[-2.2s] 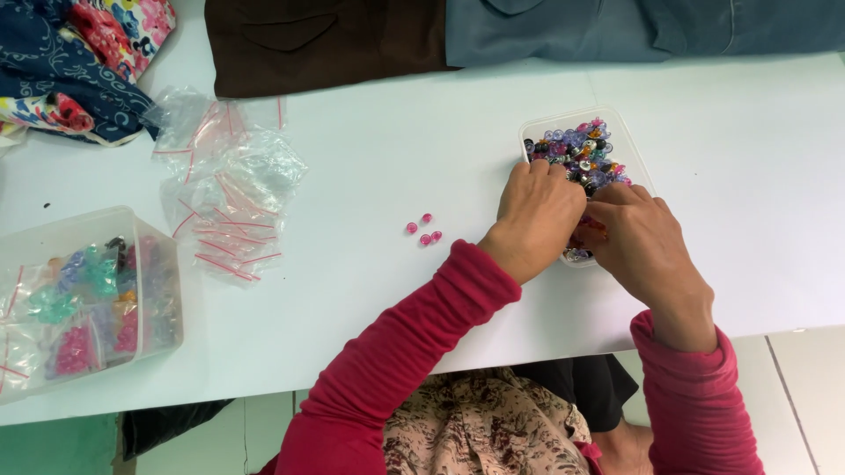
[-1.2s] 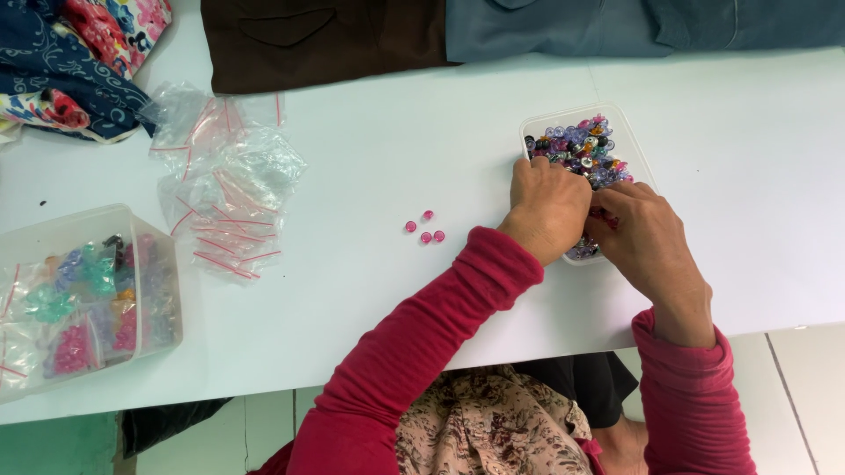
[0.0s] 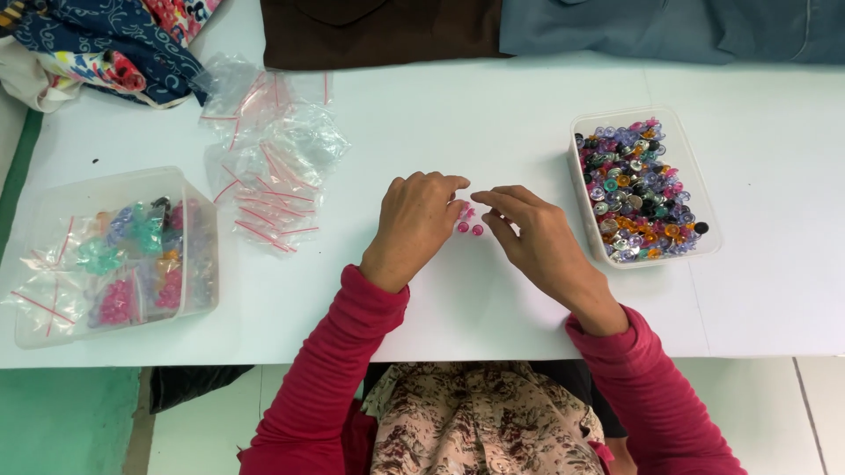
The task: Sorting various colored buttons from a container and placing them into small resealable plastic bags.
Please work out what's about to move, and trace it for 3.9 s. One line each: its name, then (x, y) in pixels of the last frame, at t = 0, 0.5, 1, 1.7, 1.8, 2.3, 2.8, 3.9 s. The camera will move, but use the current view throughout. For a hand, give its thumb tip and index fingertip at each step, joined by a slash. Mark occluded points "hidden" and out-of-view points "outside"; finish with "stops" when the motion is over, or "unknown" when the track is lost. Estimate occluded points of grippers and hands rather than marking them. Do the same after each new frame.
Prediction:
left hand: (457, 204)/(462, 185) (621, 208)/(626, 220) (623, 211)/(624, 214) (627, 220)/(621, 215) (626, 219)/(623, 214) (501, 210)/(492, 203) (465, 200)/(462, 188) (651, 191)/(645, 177)
right hand: (490, 216)/(477, 199) (659, 226)/(648, 216) (666, 233)/(650, 184) (667, 221)/(665, 170) (665, 218)/(665, 169) (537, 215)/(530, 197) (500, 210)/(485, 195) (662, 203)/(662, 185)

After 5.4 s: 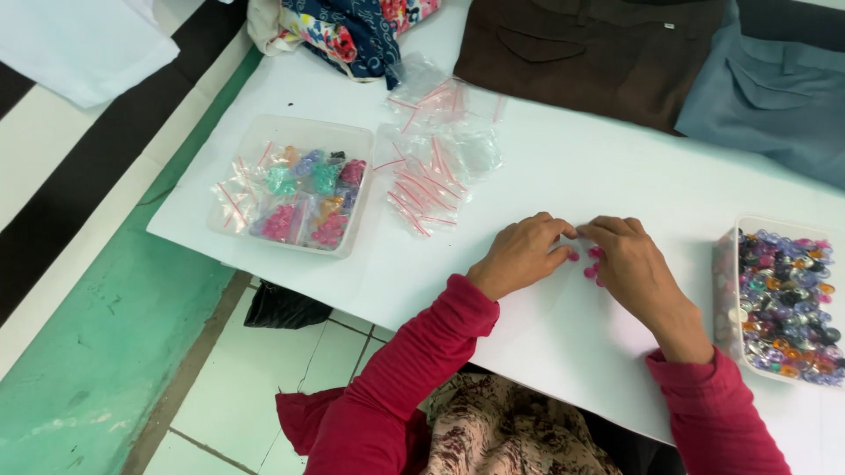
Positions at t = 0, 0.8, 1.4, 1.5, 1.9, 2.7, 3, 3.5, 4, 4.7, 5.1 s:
small clear zip bag with red seal: hidden (430, 195) (564, 189) (600, 194) (632, 213) (585, 168) (577, 167) (585, 193) (597, 228) (599, 219) (597, 227)
left hand: (564, 248)/(569, 235) (421, 203)/(424, 195) (597, 225)/(569, 152) (632, 233)/(617, 157) (650, 248)/(665, 180) (611, 192)/(594, 139) (604, 189)/(585, 134) (606, 227)/(597, 168) (619, 262)/(619, 206) (621, 254)/(620, 198) (620, 259)/(618, 205)
right hand: (610, 257)/(585, 235) (432, 173)/(448, 161) (589, 203)/(580, 205) (627, 210)/(615, 216) (671, 227)/(675, 208) (644, 242)/(634, 221) (579, 252)/(585, 228) (582, 251)/(582, 245) (646, 232)/(647, 217) (613, 254)/(612, 242) (631, 244)/(630, 231)

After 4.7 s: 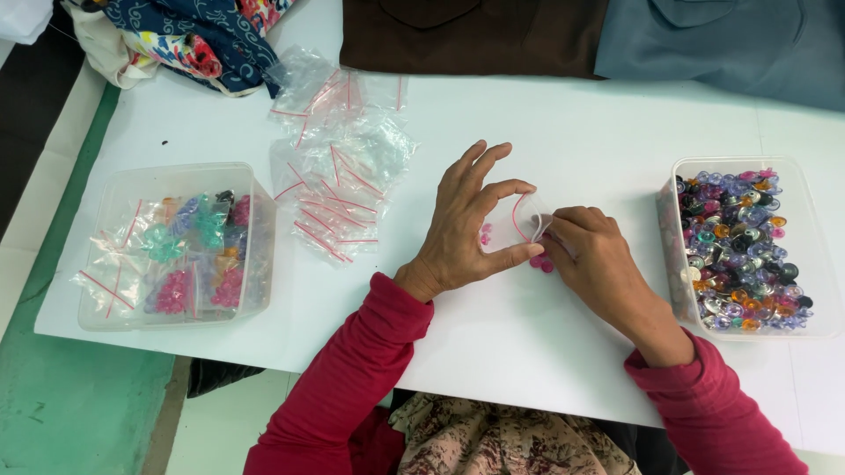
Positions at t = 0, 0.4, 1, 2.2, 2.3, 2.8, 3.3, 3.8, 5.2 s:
small clear zip bag with red seal: (512, 220) (516, 226) (507, 213) (505, 217) (502, 213) (518, 240) (499, 213) (510, 232) (547, 224)
bunch of pink buttons: (541, 261) (541, 261) (541, 261) (541, 261) (546, 261) (573, 227) (507, 222) (490, 240) (535, 248)
left hand: (543, 256)/(530, 191) (545, 258)/(533, 196) (535, 245)/(519, 180) (531, 239)/(515, 188) (528, 234)/(510, 183) (543, 268)/(530, 215) (525, 236)/(506, 185) (535, 255)/(520, 204) (543, 264)/(548, 211)
right hand: (546, 241)/(543, 227) (561, 228)/(556, 215) (554, 234)/(551, 216) (567, 242)/(554, 225) (551, 258)/(539, 239) (572, 232)/(567, 218) (553, 263)/(544, 239) (557, 260)/(548, 244) (542, 229)/(538, 233)

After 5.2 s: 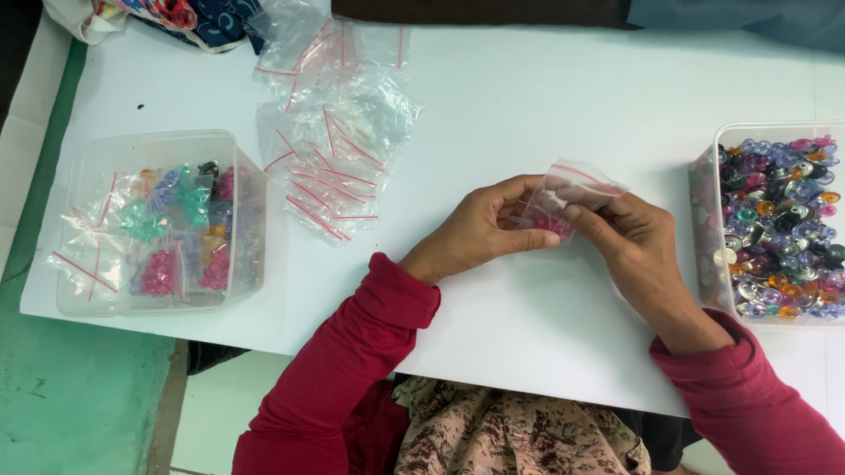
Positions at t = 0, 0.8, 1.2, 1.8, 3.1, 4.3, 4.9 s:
small clear zip bag with red seal: (568, 201) (581, 182) (591, 181) (575, 205) (574, 200) (578, 210) (573, 195)
bunch of pink buttons: (551, 226) (554, 216) (559, 210) (563, 222) (556, 233) (569, 233) (562, 229)
left hand: (561, 246)/(569, 185) (562, 235)/(563, 168) (562, 226)/(563, 206) (552, 211)/(559, 208) (551, 211)/(550, 211) (563, 234)/(556, 234) (561, 228)/(558, 227)
right hand: (562, 207)/(557, 211) (572, 214)/(577, 194) (576, 218)/(572, 217) (581, 216)/(589, 215) (570, 220)/(565, 209) (584, 217)/(586, 212) (572, 224)/(572, 209)

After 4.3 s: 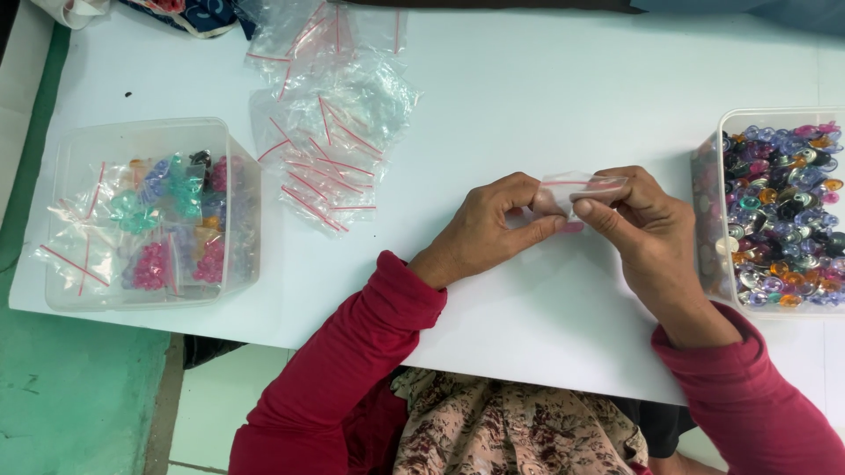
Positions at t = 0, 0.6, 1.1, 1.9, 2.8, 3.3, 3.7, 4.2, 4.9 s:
small clear zip bag with red seal: (577, 201) (571, 186) (564, 202) (566, 219) (561, 219) (553, 212) (510, 209) (244, 208) (197, 181)
bunch of pink buttons: (568, 224) (560, 220) (552, 224) hidden (546, 237) (531, 248) (517, 244) (266, 201) (199, 180)
left hand: (562, 226)/(554, 226) (559, 219)/(557, 218) (549, 202)/(544, 198) (562, 219)/(554, 215) (546, 204)/(538, 211) (535, 187)/(534, 189) (438, 219)/(434, 218) (140, 275)/(134, 281) (340, 230)/(324, 205)
right hand: (582, 208)/(585, 202) (571, 215)/(570, 200) (574, 217)/(573, 207) (577, 223)/(580, 210) (593, 223)/(592, 199) (521, 250)/(524, 249) (515, 235)/(505, 202) (221, 245)/(196, 193) (462, 233)/(447, 200)

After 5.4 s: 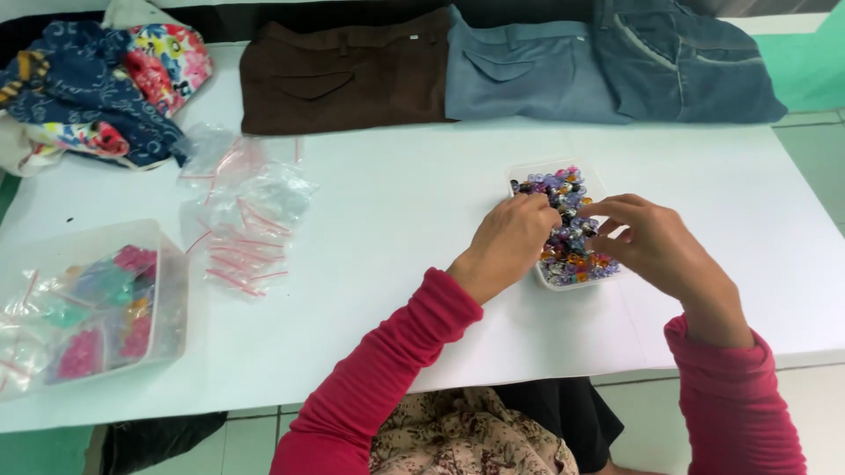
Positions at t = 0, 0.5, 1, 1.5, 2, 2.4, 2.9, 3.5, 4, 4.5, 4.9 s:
translucent purple button: hidden hidden hidden hidden hidden hidden hidden (502, 239) (417, 256) (414, 264) (414, 264)
translucent purple button: hidden hidden hidden hidden hidden hidden hidden (510, 237) (430, 254) (435, 262) (435, 262)
left hand: (532, 239)/(553, 227) (546, 232)/(547, 209) (546, 232)/(549, 222) (548, 226)/(550, 217) (430, 265)/(435, 253) (438, 243)/(442, 226) (539, 240)/(551, 242) (499, 248)/(498, 233) (421, 256)/(416, 237) (553, 270)/(539, 271) (546, 266)/(551, 268)
right hand: (592, 245)/(577, 214) (570, 224)/(564, 203) (570, 214)/(563, 196) (564, 217)/(563, 202) (452, 257)/(450, 248) (466, 247)/(464, 236) (578, 243)/(568, 227) (514, 242)/(509, 228) (438, 256)/(431, 246) (570, 270)/(563, 265) (581, 271)/(585, 285)

